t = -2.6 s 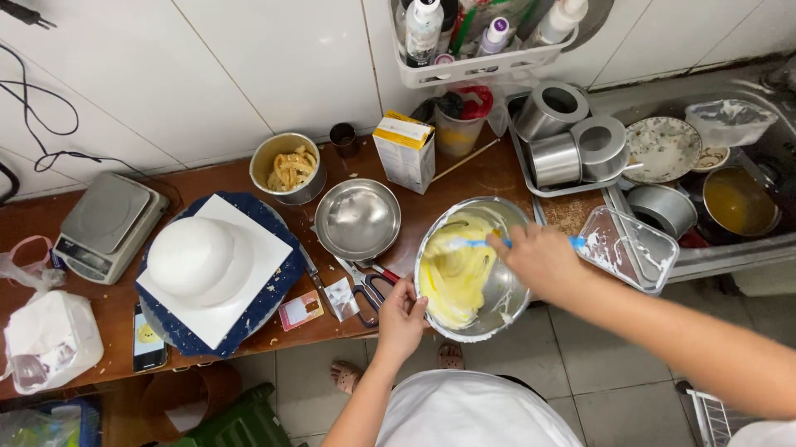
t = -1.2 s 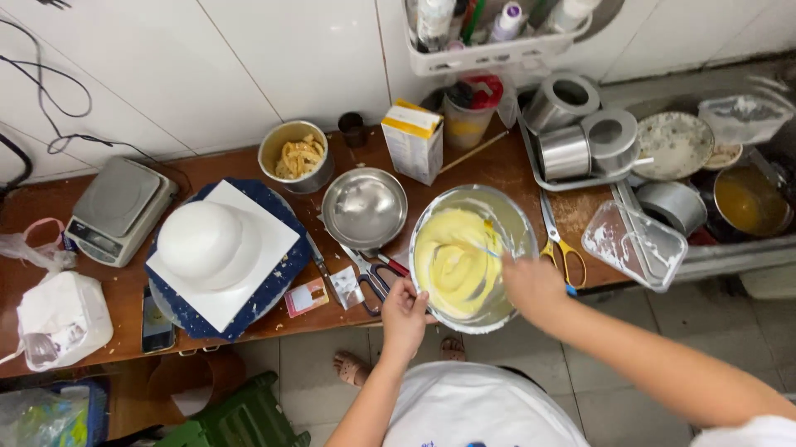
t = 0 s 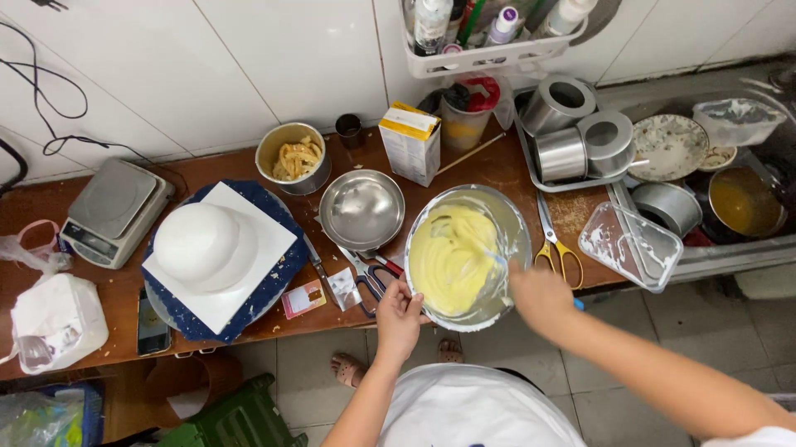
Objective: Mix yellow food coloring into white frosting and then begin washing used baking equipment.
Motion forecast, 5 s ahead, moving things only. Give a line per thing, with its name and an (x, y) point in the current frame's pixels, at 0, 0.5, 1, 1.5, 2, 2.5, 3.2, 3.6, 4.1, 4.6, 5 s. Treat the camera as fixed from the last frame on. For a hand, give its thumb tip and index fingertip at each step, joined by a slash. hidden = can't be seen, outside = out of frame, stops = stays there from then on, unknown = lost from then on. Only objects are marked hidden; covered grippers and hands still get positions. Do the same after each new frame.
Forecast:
blue-handled spatula: (507, 263) (527, 231) (526, 264) (503, 320) (492, 263) (488, 312) (507, 278) (534, 272) (526, 265) (518, 255) (507, 264)
right hand: (527, 281)/(522, 272) (554, 243)/(542, 239) (543, 281)/(531, 278) (517, 318)/(516, 310) (503, 285)/(491, 273) (502, 310)/(505, 318) (520, 287)/(501, 271) (562, 289)/(558, 291) (538, 275)/(524, 265) (535, 257)/(512, 250) (528, 264)/(503, 264)

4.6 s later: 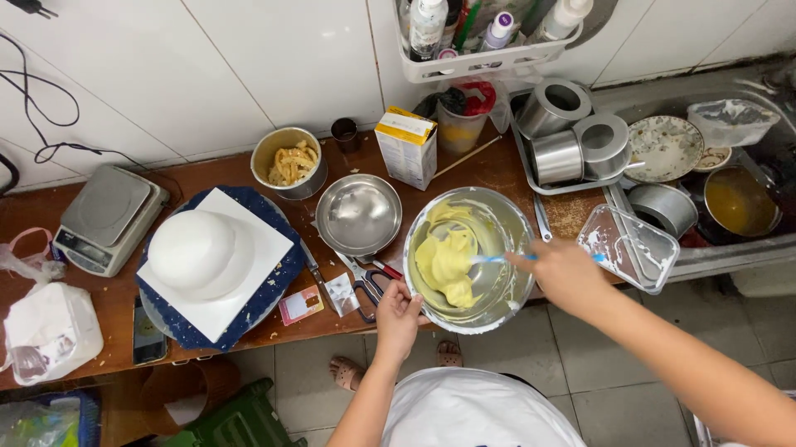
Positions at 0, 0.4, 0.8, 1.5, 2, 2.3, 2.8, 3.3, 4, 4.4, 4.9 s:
blue-handled spatula: (516, 258) (504, 268) (508, 266) (481, 305) (488, 263) (485, 299) (489, 255) (485, 279) (543, 334) (528, 305) (560, 303)
right hand: (533, 260)/(510, 254) (526, 267)/(501, 268) (525, 266)/(501, 261) (491, 301)/(483, 305) (503, 283)/(486, 263) (497, 306)/(487, 289) (497, 271)/(493, 269) (502, 289)/(496, 284) (572, 369)/(549, 332) (563, 346)/(546, 328) (614, 329)/(588, 308)

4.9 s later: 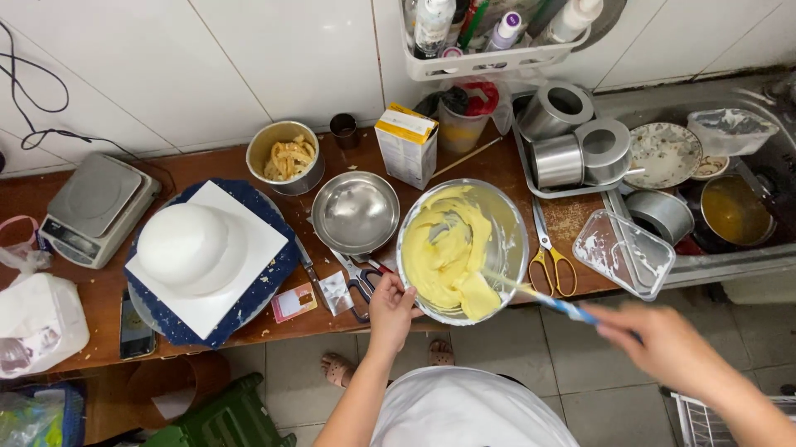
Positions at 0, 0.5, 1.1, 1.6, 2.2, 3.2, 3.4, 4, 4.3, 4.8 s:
large steel mixing bowl of yellow frosting: (463, 252) (467, 253) (485, 256) (465, 246) (483, 267) (462, 248) (462, 246) (464, 248) (461, 242) (478, 253)
blue-handled spatula: (553, 303) (540, 225) (515, 263) (519, 327) (484, 232) (508, 287) (494, 307) (488, 331) (508, 370) (540, 312)
left hand: (413, 289)/(406, 288) (415, 282)/(406, 283) (433, 298)/(426, 302) (425, 296)/(418, 298) (425, 286)/(417, 287) (411, 290)/(405, 289) (409, 281)/(403, 280) (408, 278)/(402, 278) (405, 275)/(398, 276) (421, 283)/(415, 282)
right hand: (606, 330)/(581, 308) (568, 235)/(552, 229) (535, 283)/(518, 270) (547, 338)/(531, 325) (502, 231)/(486, 231) (529, 320)/(516, 292) (513, 355)/(502, 319) (504, 368)/(493, 350) (528, 402)/(513, 388) (560, 352)/(550, 324)

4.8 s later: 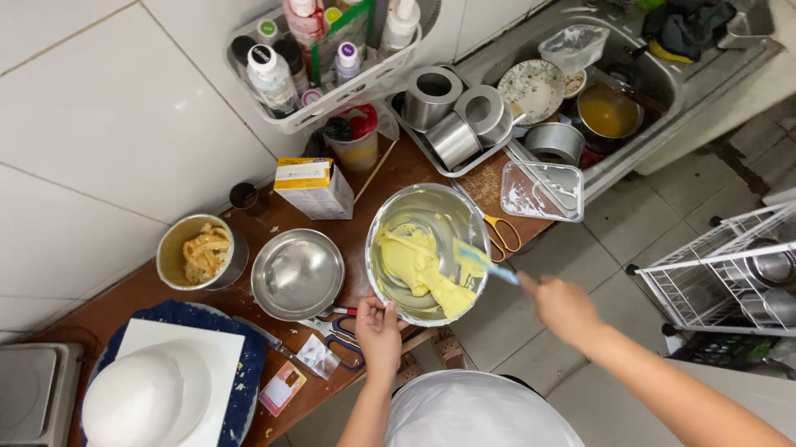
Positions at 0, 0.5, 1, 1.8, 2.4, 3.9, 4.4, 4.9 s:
large steel mixing bowl of yellow frosting: (428, 255) (423, 254) (421, 263) (422, 253) (415, 257) outside stops
blue-handled spatula: (507, 274) (479, 291) (477, 278) (529, 269) (487, 299) (306, 324) stops
left hand: (393, 305)/(387, 307) (389, 307)/(384, 309) (375, 310)/(371, 313) (384, 304)/(377, 306) (377, 313)/(370, 319) (379, 404)/(369, 361) (471, 293)/(502, 294) (675, 238)/(652, 196)
right hand: (540, 300)/(521, 279) (508, 316)/(492, 296) (516, 304)/(493, 282) (565, 289)/(549, 266) (514, 323)/(508, 306) (389, 405)/(357, 332) (522, 309)/(509, 294) (704, 148)/(627, 167)

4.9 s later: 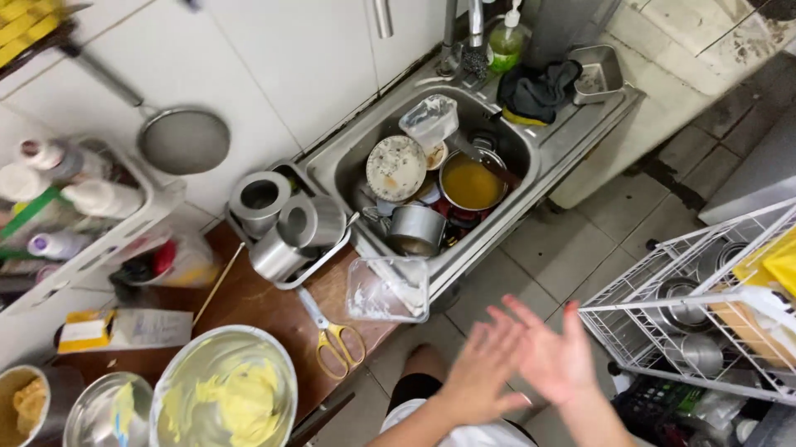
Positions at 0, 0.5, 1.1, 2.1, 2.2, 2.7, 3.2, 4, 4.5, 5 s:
metal hand-mixer beater: hidden hidden hidden hidden (598, 124) (606, 126) (607, 120) (585, 137) stops
left hand: (525, 403)/(522, 343) (466, 208)/(461, 214) (446, 213)/(433, 222) (544, 117)/(532, 116) (575, 102)/(558, 105) (596, 77)/(579, 79) (605, 79)/(604, 86) (592, 111)/(574, 126) (591, 82)/(572, 112) (573, 120)/(573, 128)
right hand: (580, 305)/(502, 303) (734, 265)/(693, 262) (704, 240)/(679, 240) (581, 61)/(570, 61) (588, 46)/(571, 60) (592, 100)/(585, 124) (584, 124)/(583, 137) (577, 114)/(569, 100) (569, 127)/(567, 125) (584, 119)/(573, 117)

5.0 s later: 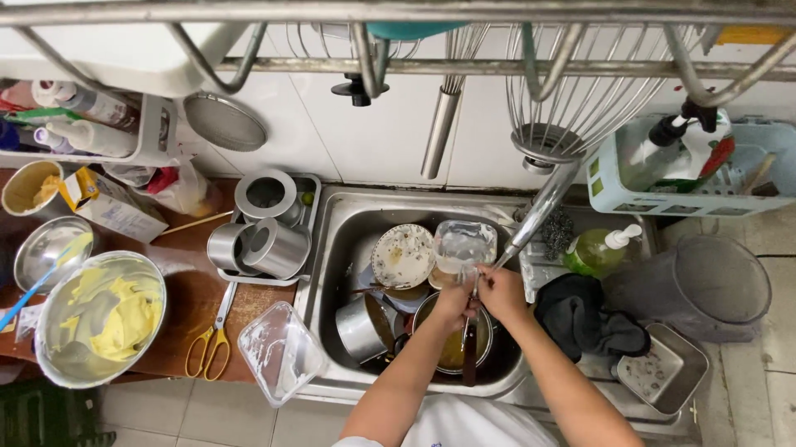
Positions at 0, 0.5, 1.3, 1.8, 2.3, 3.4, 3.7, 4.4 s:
metal hand-mixer beater: (473, 298) (472, 303) (478, 302) (477, 309) (480, 283) (477, 297) (479, 292) (466, 290)
left hand: (472, 273)/(473, 279) (473, 282)/(476, 292) (477, 277)/(475, 283) (469, 270)/(483, 283) (491, 277)/(480, 274) (450, 264)/(496, 305) (483, 286)/(482, 300) (474, 292)/(469, 276)
right hand: (481, 279)/(474, 270) (479, 283)/(474, 278) (477, 267)/(473, 263) (486, 258)/(475, 275) (477, 240)/(473, 266) (478, 271)/(478, 270) (485, 276)/(480, 271) (471, 287)/(481, 289)

